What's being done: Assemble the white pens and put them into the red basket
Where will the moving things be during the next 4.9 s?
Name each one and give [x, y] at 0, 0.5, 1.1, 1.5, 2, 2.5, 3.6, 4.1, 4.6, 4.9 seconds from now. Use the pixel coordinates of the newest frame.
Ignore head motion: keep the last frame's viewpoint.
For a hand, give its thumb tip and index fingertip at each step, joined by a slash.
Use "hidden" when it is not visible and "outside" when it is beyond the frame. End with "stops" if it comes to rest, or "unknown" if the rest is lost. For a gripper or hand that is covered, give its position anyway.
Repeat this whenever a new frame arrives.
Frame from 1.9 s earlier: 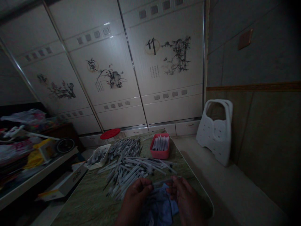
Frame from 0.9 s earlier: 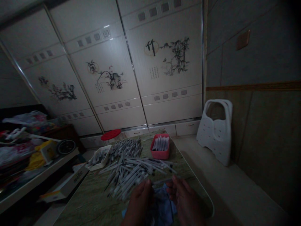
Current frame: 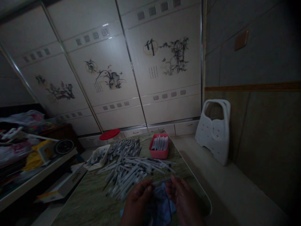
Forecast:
translucent pen barrel: [160, 182] [160, 183] [159, 183] [158, 184] [159, 183] [159, 187] [148, 189] stops
left hand: [151, 185]/[152, 183] [152, 186]/[153, 192] [151, 187]/[152, 193] [147, 182]/[148, 196] [151, 188]/[150, 186] [160, 195]/[159, 200] [146, 183]/[145, 192] [149, 186]/[149, 193] [148, 185]/[149, 191] [147, 185]/[147, 191]
right hand: [172, 174]/[171, 181] [171, 175]/[170, 182] [171, 175]/[170, 181] [170, 175]/[169, 182] [171, 175]/[170, 182] [166, 179]/[168, 190] [155, 195]/[152, 197] unknown

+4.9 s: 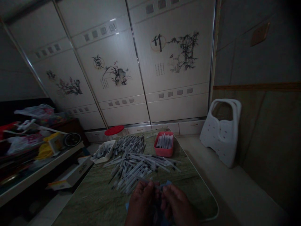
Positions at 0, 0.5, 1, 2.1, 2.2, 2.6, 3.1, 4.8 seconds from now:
translucent pen barrel: [155, 185] [146, 184] [129, 174] [123, 174] [123, 174] [126, 175] [129, 175] [132, 176]
left hand: [154, 181]/[154, 187] [145, 178]/[148, 184] [130, 173]/[129, 175] [124, 172]/[123, 174] [125, 172]/[124, 174] [126, 171]/[126, 174] [129, 171]/[130, 175] [130, 172]/[135, 178]
right hand: [163, 184]/[161, 198] [156, 185]/[156, 194] [159, 178]/[160, 182] [155, 170]/[155, 174] [154, 170]/[154, 173] [138, 177]/[142, 179] [136, 177]/[142, 181] unknown

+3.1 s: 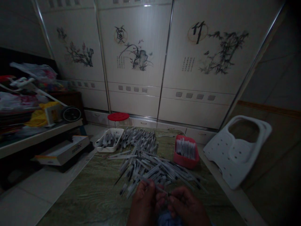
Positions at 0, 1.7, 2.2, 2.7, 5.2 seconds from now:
left hand: [156, 180]/[153, 184] [158, 184]/[159, 190] [157, 184]/[160, 190] [157, 182]/[158, 188] [160, 186]/[157, 188]

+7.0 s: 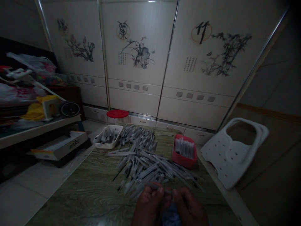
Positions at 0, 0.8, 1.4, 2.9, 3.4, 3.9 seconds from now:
right hand: [175, 190]/[173, 202] [175, 193]/[173, 197] [174, 195]/[173, 204] [175, 195]/[173, 200] [174, 196]/[173, 200] [172, 195]/[171, 199]

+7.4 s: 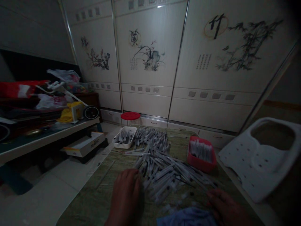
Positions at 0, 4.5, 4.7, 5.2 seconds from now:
white pen with black tip: [200, 184] [178, 189] stops
left hand: [138, 179]/[139, 173] [185, 191]/[180, 189] stops
right hand: [207, 193]/[208, 199] [199, 197]/[195, 197] stops

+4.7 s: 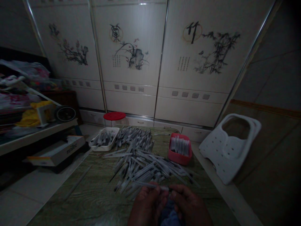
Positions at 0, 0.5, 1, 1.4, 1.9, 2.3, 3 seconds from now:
right hand: [171, 190]/[169, 191] [171, 189]/[168, 191] [170, 190]/[169, 191] [171, 189]/[169, 200] [171, 190]/[171, 201] [173, 191]/[173, 206] [173, 190]/[172, 207]

